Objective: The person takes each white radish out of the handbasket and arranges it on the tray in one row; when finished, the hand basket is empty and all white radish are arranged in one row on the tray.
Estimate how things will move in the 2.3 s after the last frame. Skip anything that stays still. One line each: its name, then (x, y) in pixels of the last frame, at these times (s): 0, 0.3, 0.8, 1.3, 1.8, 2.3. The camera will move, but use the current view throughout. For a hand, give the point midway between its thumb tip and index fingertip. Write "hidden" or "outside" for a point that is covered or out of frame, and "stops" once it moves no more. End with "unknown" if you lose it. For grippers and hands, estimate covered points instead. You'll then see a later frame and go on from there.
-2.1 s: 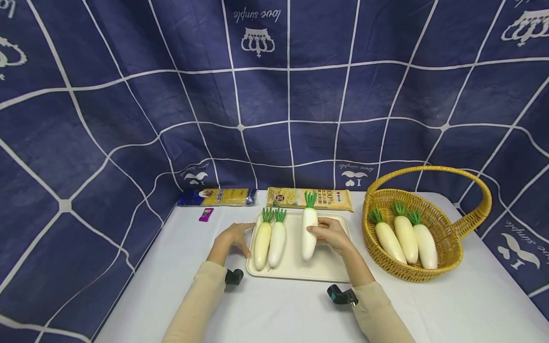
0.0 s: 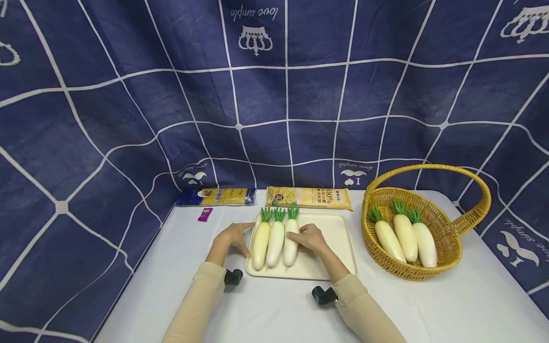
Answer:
right hand: (292, 236) (295, 235) (303, 239) (320, 239) (353, 229) (397, 221)

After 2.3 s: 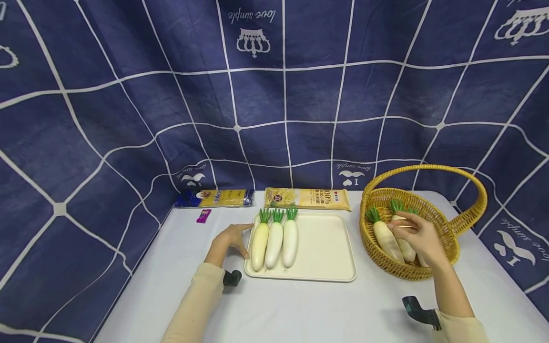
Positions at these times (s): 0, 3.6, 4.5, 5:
white radish with green top: (423, 252) hidden (394, 245) (378, 250)

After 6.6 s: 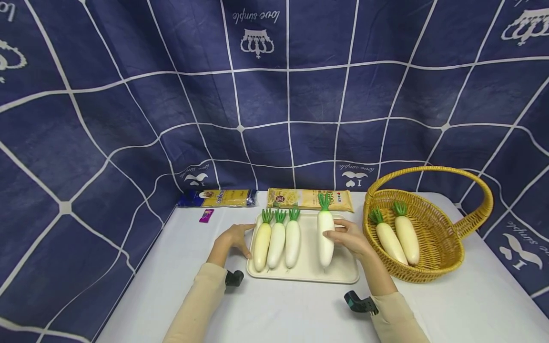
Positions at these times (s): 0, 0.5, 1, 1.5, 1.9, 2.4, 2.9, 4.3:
white radish with green top: (325, 237) (316, 237) (310, 239) stops
right hand: (326, 230) (315, 231) (310, 235) (307, 236) (306, 240) (307, 238) (309, 238) (336, 230)

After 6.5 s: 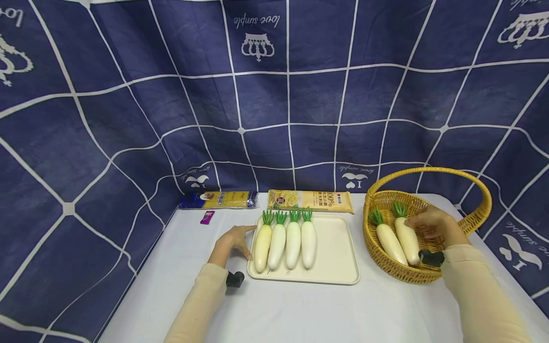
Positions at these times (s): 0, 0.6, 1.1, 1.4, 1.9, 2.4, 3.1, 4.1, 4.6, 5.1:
cream radish with green top: (407, 240) (408, 239) (408, 240) (409, 237) (407, 228) (410, 223) (412, 232) (406, 246) (399, 255) (394, 263)
right hand: (413, 222) (406, 227) (407, 232) (408, 227) (409, 216) (412, 211) (413, 219) (409, 232) (403, 239) (395, 248)

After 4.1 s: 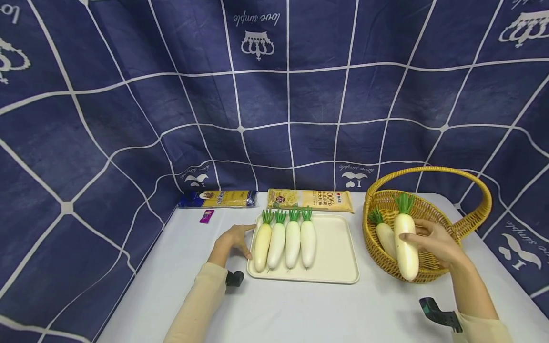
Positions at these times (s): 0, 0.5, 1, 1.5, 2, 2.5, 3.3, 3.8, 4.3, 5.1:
cream radish with green top: (406, 246) (399, 254) (394, 263) (376, 266) (353, 254) (338, 242) (333, 239) (331, 239) (327, 240) (323, 241)
right hand: (409, 231) (403, 239) (395, 247) (376, 248) (351, 237) (334, 228) (332, 227) (331, 228) (328, 229) (325, 230)

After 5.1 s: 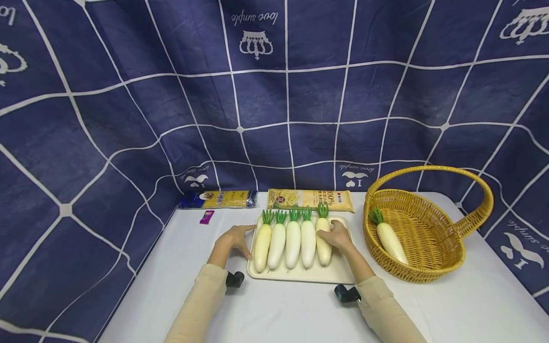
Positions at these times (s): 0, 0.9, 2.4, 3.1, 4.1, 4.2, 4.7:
right hand: (325, 230) (326, 232) (375, 216) (391, 214) (391, 234) stops

